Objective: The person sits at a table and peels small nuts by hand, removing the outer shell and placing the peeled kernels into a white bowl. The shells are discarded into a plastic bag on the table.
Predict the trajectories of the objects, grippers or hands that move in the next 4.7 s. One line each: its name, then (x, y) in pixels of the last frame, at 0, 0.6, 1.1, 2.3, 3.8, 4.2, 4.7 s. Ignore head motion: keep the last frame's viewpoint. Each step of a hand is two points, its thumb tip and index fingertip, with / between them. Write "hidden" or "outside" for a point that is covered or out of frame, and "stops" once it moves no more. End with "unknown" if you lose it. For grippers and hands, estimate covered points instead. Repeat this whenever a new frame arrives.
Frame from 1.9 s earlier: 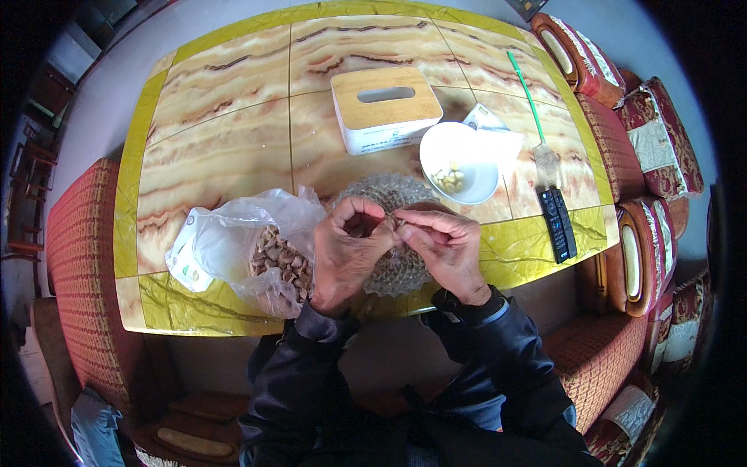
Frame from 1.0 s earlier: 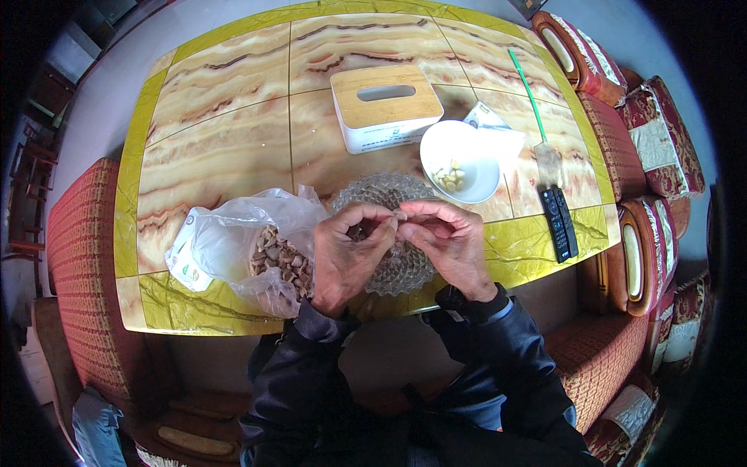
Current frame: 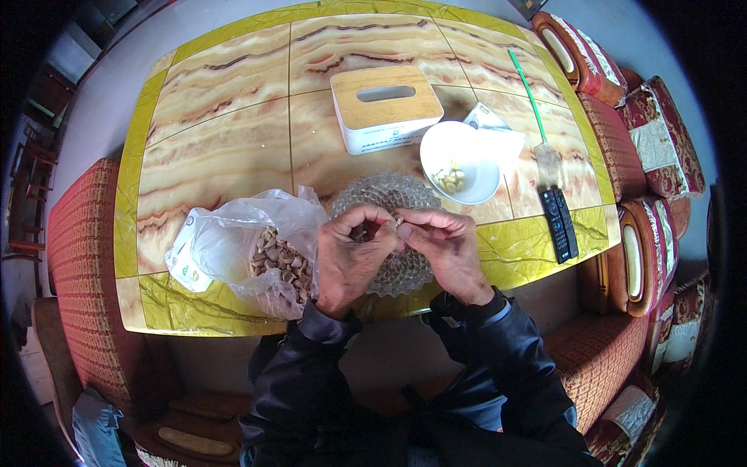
right hand: (402, 233)/(397, 216) (410, 223)/(399, 216) (412, 223)/(405, 210) (413, 222)/(396, 218) (413, 227)/(409, 216) (404, 232)/(401, 223) (417, 219)/(407, 227)

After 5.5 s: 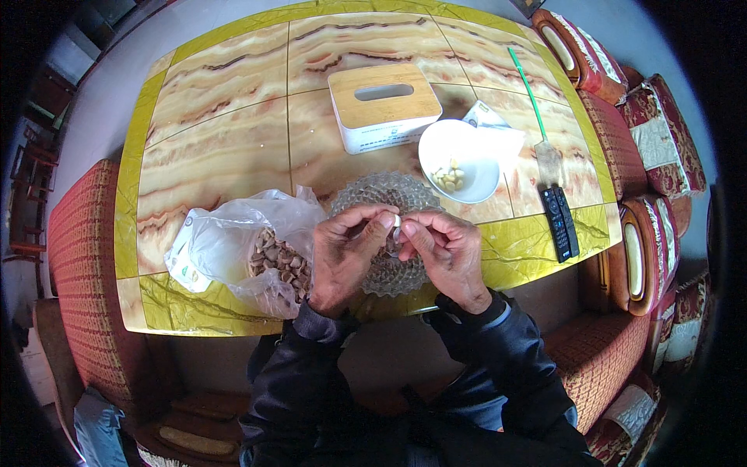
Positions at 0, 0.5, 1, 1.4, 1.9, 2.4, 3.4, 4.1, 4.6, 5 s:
small nut with pale kernel: (397, 221) (397, 220) (400, 218) (391, 215) (400, 223) (404, 230) (388, 215) (387, 216) (375, 204) (383, 214)
left hand: (390, 223)/(393, 214) (390, 222)/(395, 211) (397, 229)/(398, 210) (388, 225)/(387, 204) (396, 235)/(394, 221) (399, 240)/(400, 229) (377, 221)/(386, 204) (380, 222)/(386, 204) (363, 206)/(374, 201) (369, 207)/(383, 219)
right hand: (407, 227)/(400, 226) (406, 227)/(404, 226) (413, 222)/(412, 223) (410, 229)/(407, 221) (408, 229)/(409, 218) (410, 233)/(408, 226) (404, 230)/(404, 218) (407, 233)/(413, 228) (401, 238)/(402, 232) (406, 231)/(402, 207)

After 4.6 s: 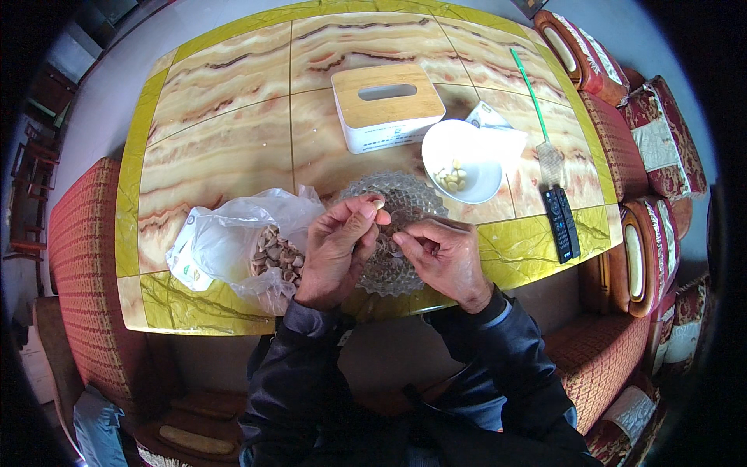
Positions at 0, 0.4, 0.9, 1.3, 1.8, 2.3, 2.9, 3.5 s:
small nut with pale kernel: (378, 203) (386, 214) (396, 220) (407, 210) hidden hidden hidden hidden
small nut with pale kernel: hidden hidden hidden hidden (365, 223) (385, 229) (407, 217) (401, 226)
left hand: (366, 206)/(377, 201) (372, 206)/(386, 219) (377, 207)/(395, 229) (368, 202)/(393, 221) (328, 188)/(378, 183) (343, 192)/(396, 190) (392, 221)/(397, 213) (392, 231)/(392, 225)
right hand: (404, 238)/(405, 232) (409, 231)/(405, 207) (406, 230)/(398, 219) (421, 215)/(414, 208) (424, 214)/(423, 196) (394, 233)/(388, 217) (402, 229)/(407, 211) (402, 236)/(404, 223)

